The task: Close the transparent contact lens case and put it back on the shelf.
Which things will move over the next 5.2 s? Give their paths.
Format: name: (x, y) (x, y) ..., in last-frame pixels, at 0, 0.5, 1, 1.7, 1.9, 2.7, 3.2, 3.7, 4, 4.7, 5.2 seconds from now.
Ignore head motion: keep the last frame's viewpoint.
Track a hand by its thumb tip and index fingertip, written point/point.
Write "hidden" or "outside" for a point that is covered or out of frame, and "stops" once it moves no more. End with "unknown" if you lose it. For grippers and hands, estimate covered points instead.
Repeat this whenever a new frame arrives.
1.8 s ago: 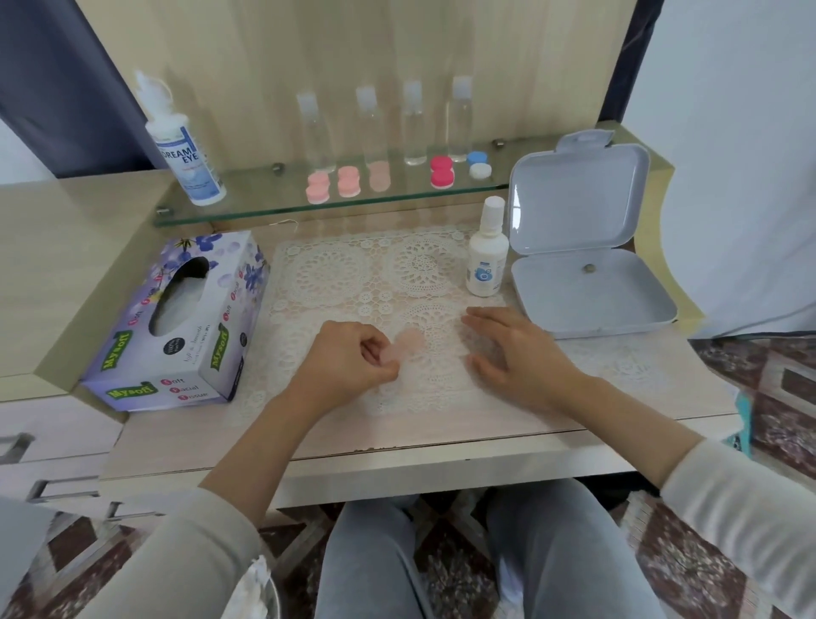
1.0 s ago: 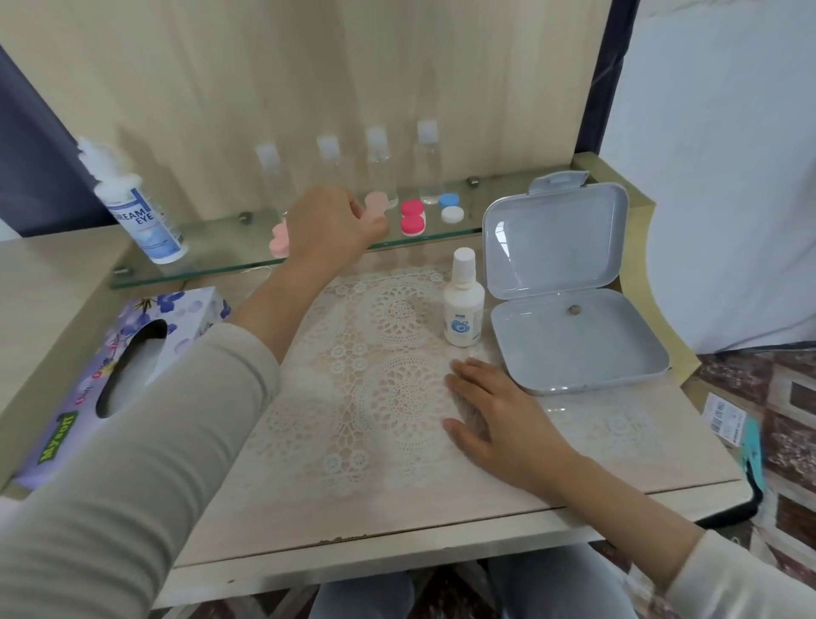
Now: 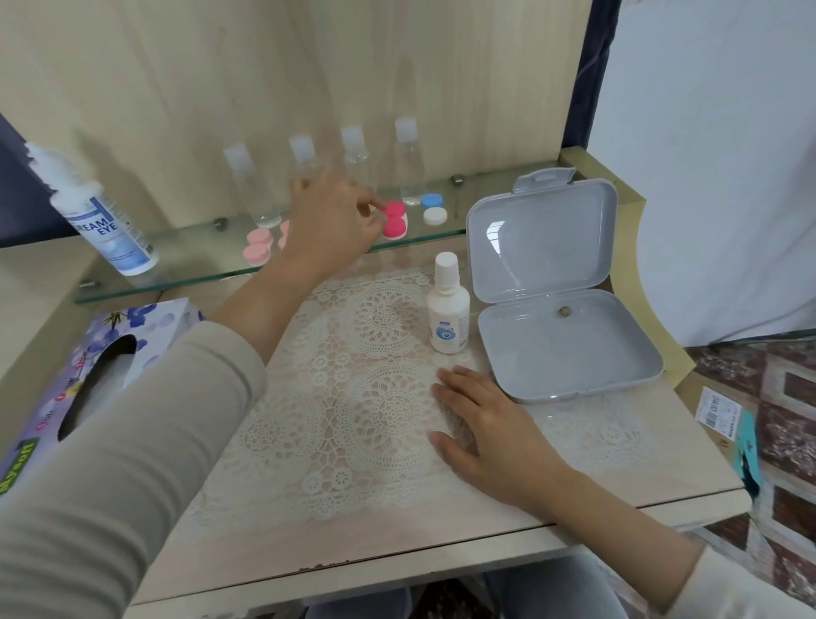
white contact lens case base: (398, 228) (398, 227) (376, 239) (375, 441) (373, 443) (367, 435) (375, 429) (380, 434) stops
red lens case cap: (395, 209) (398, 211) (375, 223) (386, 424) (385, 426) (363, 419) (359, 432) (362, 436) (359, 440) stops
red lens case cap: (394, 227) (393, 226) (370, 242) (357, 450) (354, 451) (369, 450) (391, 423) (395, 426) stops
left hand: (387, 200)/(387, 196) (407, 217)/(406, 206) (384, 244)/(383, 225) (354, 467)/(369, 444) (368, 472)/(371, 444) (337, 431)/(346, 418) (351, 440)/(366, 413) (353, 442)/(365, 414) (372, 450)/(357, 428) (347, 451)/(373, 422) (355, 450)/(368, 413)
right hand: (429, 432)/(436, 393) (429, 432)/(435, 395) (430, 433)/(435, 395) (423, 429)/(424, 382) (396, 432)/(381, 374) (349, 465)/(384, 426) (396, 434)/(383, 416) (399, 444)/(402, 431) (396, 452)/(401, 439) (387, 442)/(389, 420) (385, 440)/(387, 418)

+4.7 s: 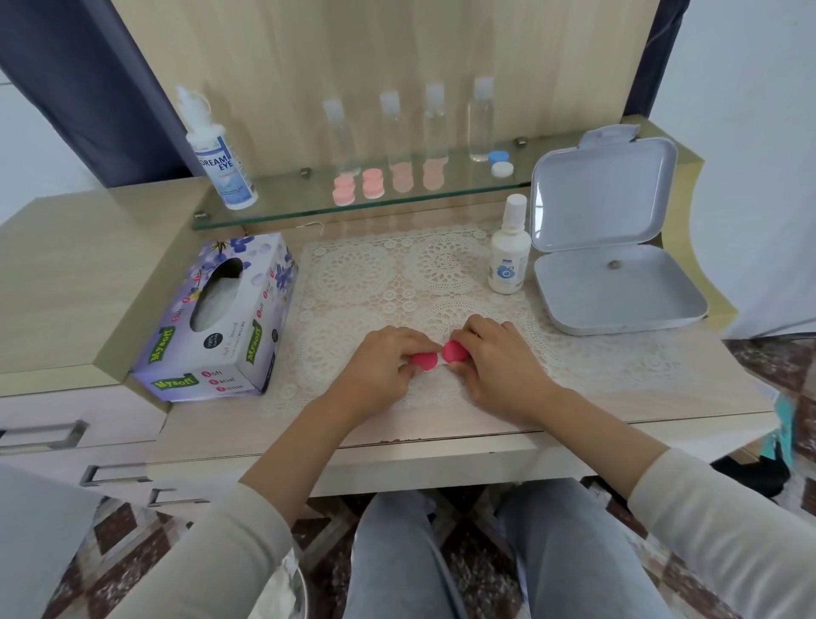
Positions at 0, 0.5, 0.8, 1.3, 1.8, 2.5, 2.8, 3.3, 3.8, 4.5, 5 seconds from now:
red lens case cap: (425, 360) (423, 355) (407, 339) (393, 361) (395, 368) stops
red lens case cap: (454, 351) (454, 351) (455, 350) (454, 350) (454, 350) (453, 352) (452, 354) (451, 352) (452, 352) (466, 331) (479, 354)
left hand: (416, 363)/(438, 341) (423, 362)/(433, 335) (417, 346)/(412, 325) (424, 372)/(414, 332) (433, 367)/(429, 344) stops
right hand: (450, 358)/(451, 343) (449, 355)/(450, 341) (448, 353)/(449, 339) (447, 354)/(448, 337) (445, 356)/(449, 338) (452, 352)/(456, 351) (451, 357)/(446, 355) (443, 354)/(453, 346) (446, 354)/(440, 344) (463, 330)/(448, 318) (447, 367)/(447, 333)

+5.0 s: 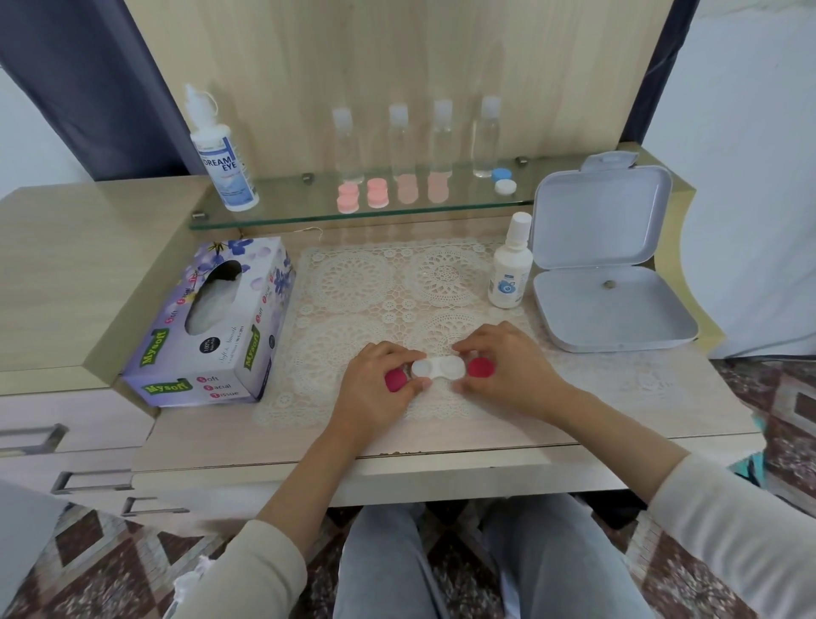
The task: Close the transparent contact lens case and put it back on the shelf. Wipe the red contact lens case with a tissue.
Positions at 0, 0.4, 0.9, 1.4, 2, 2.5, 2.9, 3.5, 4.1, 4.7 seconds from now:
white contact lens case base: (439, 368) (451, 358) (601, 306) (630, 285) (635, 279) (636, 281) (634, 284) (517, 333) (435, 371) (434, 372)
left hand: (429, 378)/(427, 353) (434, 376)/(424, 344) (517, 376)/(498, 345) (509, 375)/(498, 341) (503, 372)/(497, 338) (503, 372)/(498, 340) (503, 372)/(498, 338) (426, 338)/(430, 323) (363, 365)/(365, 340) (329, 333)/(339, 318)
right hand: (448, 379)/(447, 346) (459, 368)/(456, 348) (609, 319)/(614, 299) (636, 298)/(632, 270) (651, 290)/(629, 272) (649, 292)/(628, 273) (663, 293)/(626, 276) (527, 339)/(531, 314) (442, 372)/(443, 355) (456, 328)/(448, 322)

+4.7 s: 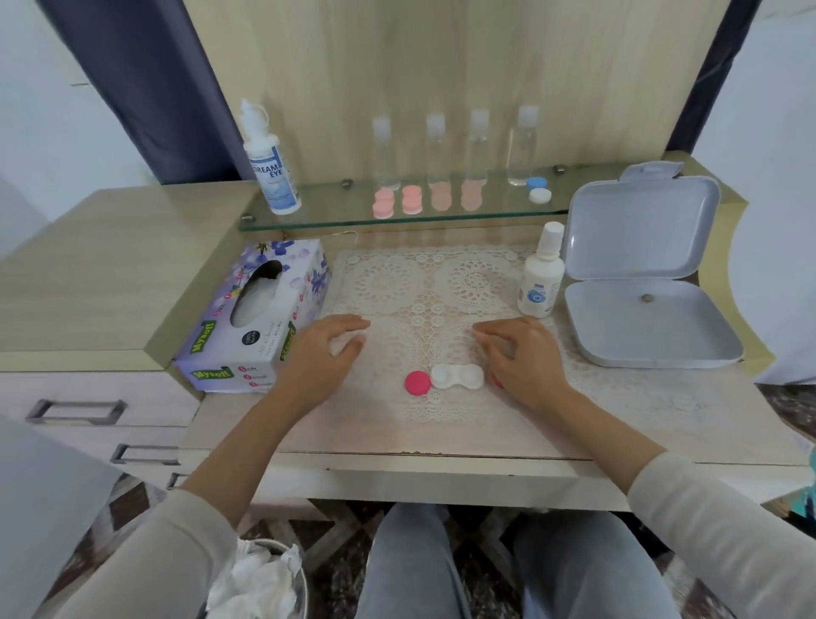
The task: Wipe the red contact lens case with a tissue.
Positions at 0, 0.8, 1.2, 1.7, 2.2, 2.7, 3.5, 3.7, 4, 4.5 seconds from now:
white tissue: (256, 301) (265, 292) (267, 291) (255, 290) (281, 244) (295, 305) (341, 277) (388, 303) (441, 348) (456, 367)
left hand: (359, 332)/(369, 319) (260, 300)/(269, 287) (257, 296)/(270, 297) (236, 252)/(247, 252) (262, 211)/(263, 209) (265, 263)/(287, 256) (320, 255)/(318, 249) (366, 285)/(377, 253) (435, 318)/(433, 307) (453, 323)/(459, 320)
right hand: (482, 335)/(475, 328) (476, 342)/(467, 330) (476, 342)/(467, 330) (475, 342)/(467, 331) (476, 342)/(467, 331) (476, 342)/(467, 331) (488, 315)/(481, 317) (493, 296)/(485, 291) (452, 337)/(459, 324) (468, 339)/(452, 342)

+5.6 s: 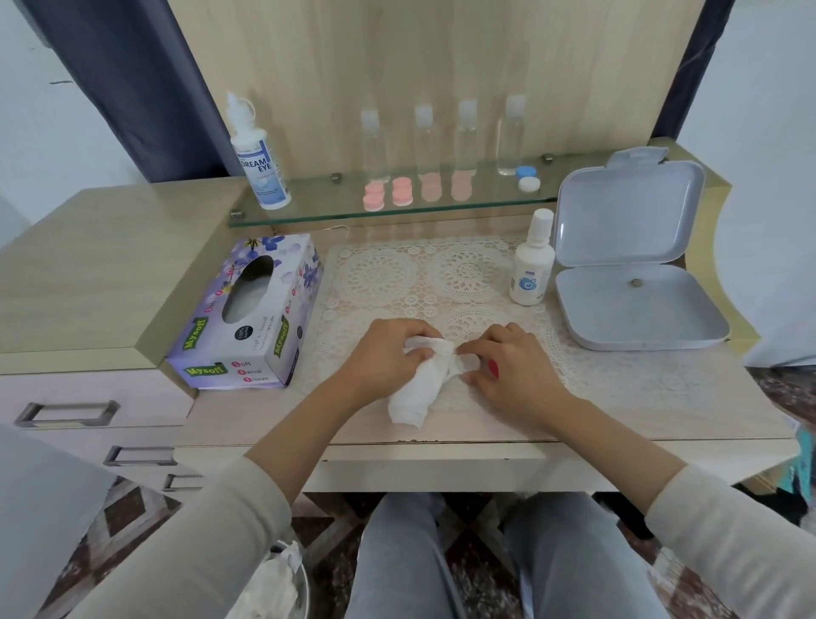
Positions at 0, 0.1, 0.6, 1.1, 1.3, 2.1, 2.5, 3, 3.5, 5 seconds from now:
white tissue: (423, 379) (427, 377) (431, 381) (435, 379) (436, 376) (437, 376) (435, 376) (435, 378) (425, 380) (511, 332)
left hand: (426, 345)/(439, 334) (431, 350)/(439, 326) (440, 377)/(442, 370) (438, 374)/(444, 372) (438, 372)/(442, 371) (431, 369)/(439, 370) (428, 370)/(440, 371) (432, 369)/(437, 370) (419, 363)/(424, 358) (463, 384)/(452, 364)
right hand: (461, 363)/(451, 344) (462, 365)/(454, 347) (464, 375)/(457, 358) (468, 375)/(459, 354) (468, 374)/(460, 352) (466, 378)/(460, 355) (465, 376)/(459, 355) (464, 376)/(457, 357) (463, 378)/(456, 353) (509, 333)/(507, 327)

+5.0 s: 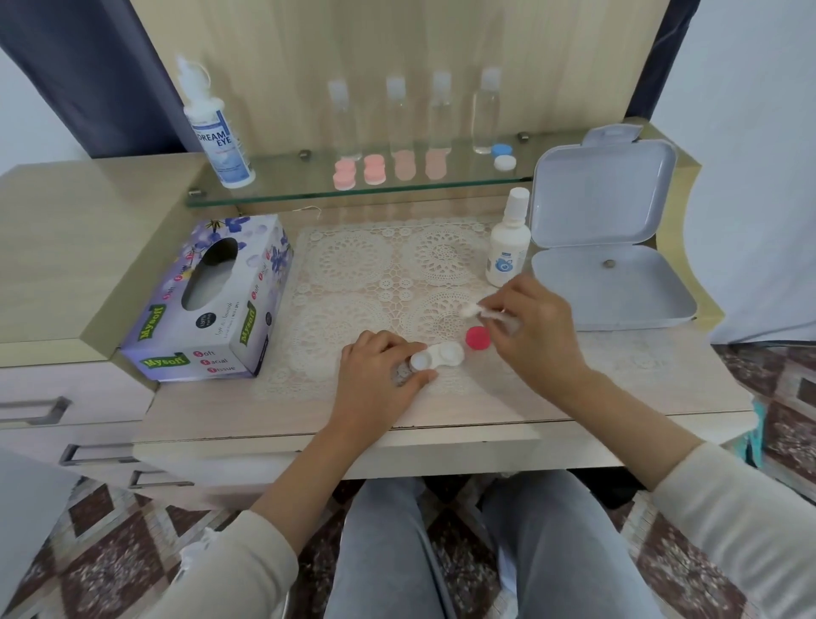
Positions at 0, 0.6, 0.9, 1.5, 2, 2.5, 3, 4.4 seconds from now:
white contact lens case base: (436, 357) (427, 360) (428, 360) (426, 360) (426, 360) (412, 324) (431, 324) (462, 339)
white tissue: (487, 314) (446, 350) (449, 346) (448, 346) (448, 346) (483, 341) (455, 356) (427, 376)
left hand: (440, 368)/(428, 348) (439, 368)/(427, 350) (435, 368)/(425, 347) (436, 371)/(424, 347) (433, 366)/(423, 346) (406, 332)/(395, 306) (427, 312)/(434, 329) (438, 340)/(438, 324)
right hand: (485, 315)/(484, 309) (448, 363)/(453, 361) (445, 359)/(451, 358) (454, 364)/(454, 360) (448, 366)/(453, 360) (484, 326)/(489, 317) (448, 334)/(441, 327) (461, 341)/(458, 332)

